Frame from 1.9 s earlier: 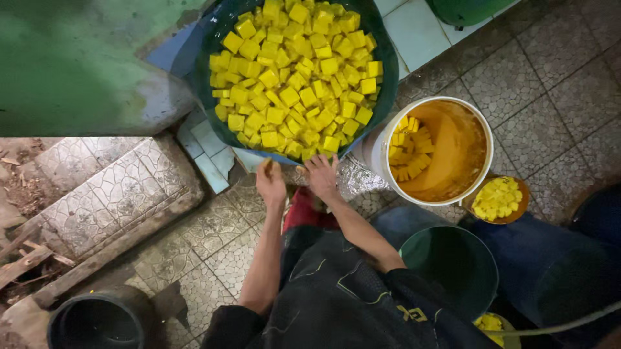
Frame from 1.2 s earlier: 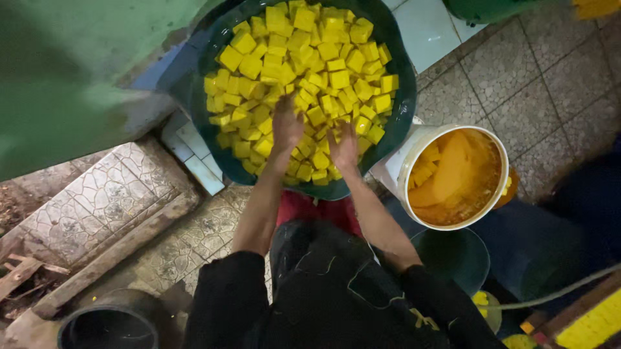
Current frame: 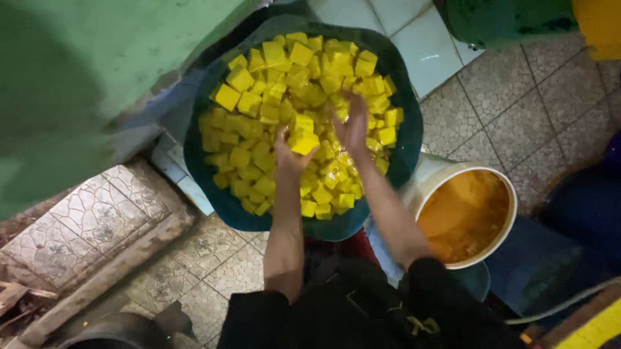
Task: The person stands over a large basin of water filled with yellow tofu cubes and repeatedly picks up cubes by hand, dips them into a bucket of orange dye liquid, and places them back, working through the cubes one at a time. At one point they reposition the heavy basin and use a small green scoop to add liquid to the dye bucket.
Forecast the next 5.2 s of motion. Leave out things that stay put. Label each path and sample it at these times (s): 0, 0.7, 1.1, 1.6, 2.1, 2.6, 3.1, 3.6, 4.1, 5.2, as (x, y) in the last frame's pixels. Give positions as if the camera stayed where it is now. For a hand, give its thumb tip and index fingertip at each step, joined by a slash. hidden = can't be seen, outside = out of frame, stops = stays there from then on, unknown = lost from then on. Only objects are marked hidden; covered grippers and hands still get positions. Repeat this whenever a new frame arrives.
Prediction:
stack of yellow tofu cubes: (304, 136) (300, 143) (354, 161) (425, 194) hidden hidden hidden hidden hidden hidden
stack of yellow tofu cubes: hidden hidden hidden hidden hidden hidden hidden (278, 196) (282, 174) (421, 196)
left hand: (290, 117)/(304, 110) (281, 127)/(295, 117) (333, 134)/(353, 127) (404, 180)/(394, 166) (301, 192)/(292, 182) (279, 188)/(273, 188) (286, 192)/(279, 189) (263, 180)/(279, 169) (280, 177)/(260, 153) (350, 209)/(344, 193)
right hand: (321, 95)/(338, 76) (328, 122)/(326, 101) (366, 165)/(390, 134) (432, 190)/(430, 182) (420, 183)/(421, 181) (338, 164)/(342, 158) (278, 194)/(291, 161) (303, 144)/(321, 130) (314, 164)/(324, 145) (413, 187)/(419, 181)

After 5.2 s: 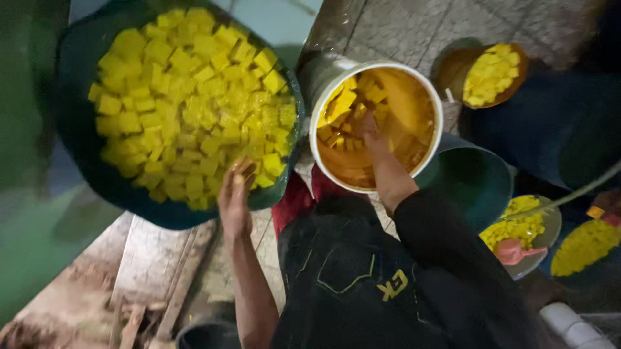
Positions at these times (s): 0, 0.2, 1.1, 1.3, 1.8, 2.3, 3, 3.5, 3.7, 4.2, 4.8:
small bunch of yellow tofu cubes: hidden hidden hidden (235, 104) (365, 101) hidden hidden hidden hidden hidden hidden
yellow tofu cube: hidden hidden hidden (227, 157) (234, 163) (270, 156) hidden hidden hidden hidden hidden
left hand: (242, 175)/(241, 159) (218, 190)/(215, 181) (231, 145)/(217, 141) (230, 151)/(218, 141) (238, 161)/(226, 150) (275, 162)/(262, 149) (238, 172)/(229, 164) (219, 188)/(211, 179) (220, 181)/(213, 173) (225, 179)/(218, 170) (240, 160)/(232, 153)
right hand: (345, 110)/(353, 99) (342, 113)/(346, 105) (212, 99)/(211, 66) (222, 95)/(233, 83) (355, 92)/(366, 75) (358, 103)/(362, 88) (366, 107)/(371, 104) (249, 103)/(254, 85) (249, 106)/(250, 85) (371, 103)/(369, 94) (368, 93)/(374, 103)

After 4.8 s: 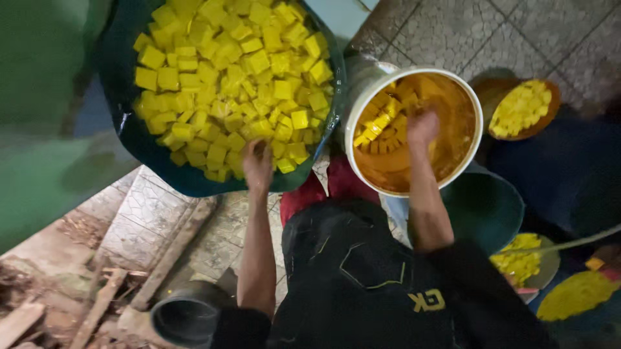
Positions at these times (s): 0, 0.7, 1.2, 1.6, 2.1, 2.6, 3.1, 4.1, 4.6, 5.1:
stack of yellow tofu cubes: hidden (254, 109) (240, 114) (230, 118) (217, 120) (215, 134) (242, 135) hidden hidden hidden
left hand: (270, 141)/(263, 132) (250, 96)/(241, 78) (217, 112)/(223, 105) (209, 103)/(220, 93) (189, 110)/(200, 93) (195, 127)/(206, 107) (210, 129)/(236, 107) (252, 141)/(243, 134) (264, 113)/(252, 93) (240, 116)/(258, 111)
right hand: (413, 100)/(416, 112) (268, 114)/(283, 95) (239, 62)/(249, 47) (238, 67)/(234, 35) (200, 94)/(187, 65) (195, 39)/(189, 14) (243, 161)/(228, 123) (369, 112)/(382, 126) (282, 122)/(289, 119) (248, 146)/(245, 124)

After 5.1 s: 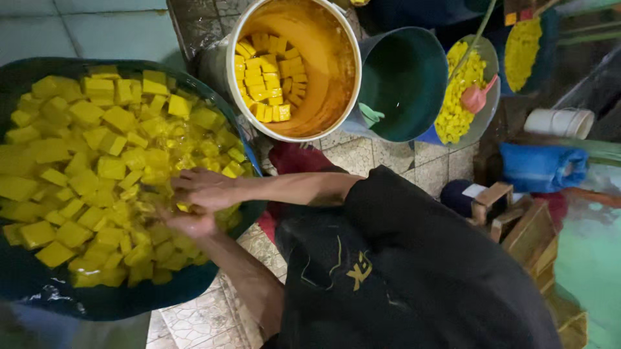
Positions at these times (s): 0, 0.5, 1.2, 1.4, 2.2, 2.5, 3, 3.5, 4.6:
stack of yellow tofu cubes: (184, 205) (182, 209) (171, 207) (168, 219) (154, 227) (186, 195) (283, 89) hidden hidden
left hand: (155, 198)/(166, 178) (159, 218)/(158, 198) (176, 199)/(163, 190) (141, 220)/(136, 200) (141, 248)/(140, 215) (150, 221)/(155, 177) (184, 197)/(180, 178) (202, 181)/(183, 182) (131, 216)/(123, 202)
right hand: (186, 211)/(163, 200) (151, 165)/(141, 147) (145, 199)/(117, 174) (156, 223)/(134, 211) (159, 232)/(124, 235) (207, 218)/(158, 188) (265, 92)/(265, 86) (267, 78)/(275, 68) (142, 207)/(122, 196)

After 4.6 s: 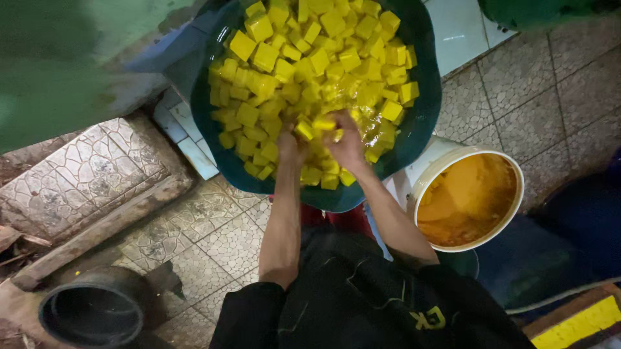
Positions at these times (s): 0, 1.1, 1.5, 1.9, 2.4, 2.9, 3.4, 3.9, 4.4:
stack of yellow tofu cubes: (304, 129) (289, 106) (342, 95) (437, 136) (453, 181) hidden hidden hidden hidden
left hand: (291, 108)/(301, 98) (264, 89)/(280, 74) (314, 73)/(332, 58) (415, 98)/(456, 87) (440, 120)/(442, 111) (334, 115)/(328, 109) (354, 107)/(346, 99) (342, 84)/(348, 83) (345, 103)/(337, 89)
right hand: (321, 122)/(327, 105) (301, 69)/(310, 40) (368, 113)/(381, 93) (416, 162)/(461, 113) (441, 183)/(448, 167) (450, 165)/(462, 161) (371, 92)/(403, 79) (388, 73)/(392, 43) (384, 79)/(399, 50)

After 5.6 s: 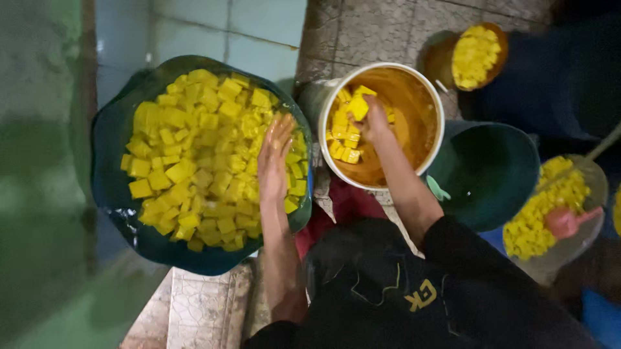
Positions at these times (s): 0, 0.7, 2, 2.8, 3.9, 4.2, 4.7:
stack of yellow tofu cubes: hidden hidden (211, 204) (232, 207) (346, 102) hidden hidden
left hand: (274, 140)/(277, 117) (265, 161)/(252, 146) (191, 207)/(192, 189) (211, 208)/(211, 189) (262, 170)/(266, 156) (237, 190)/(229, 188) (206, 153)/(193, 152)
right hand: (364, 81)/(353, 86) (253, 117)/(246, 100) (200, 210)/(189, 190) (227, 185)/(223, 169) (320, 94)/(323, 88) (343, 104)/(348, 89) (242, 136)/(238, 122)

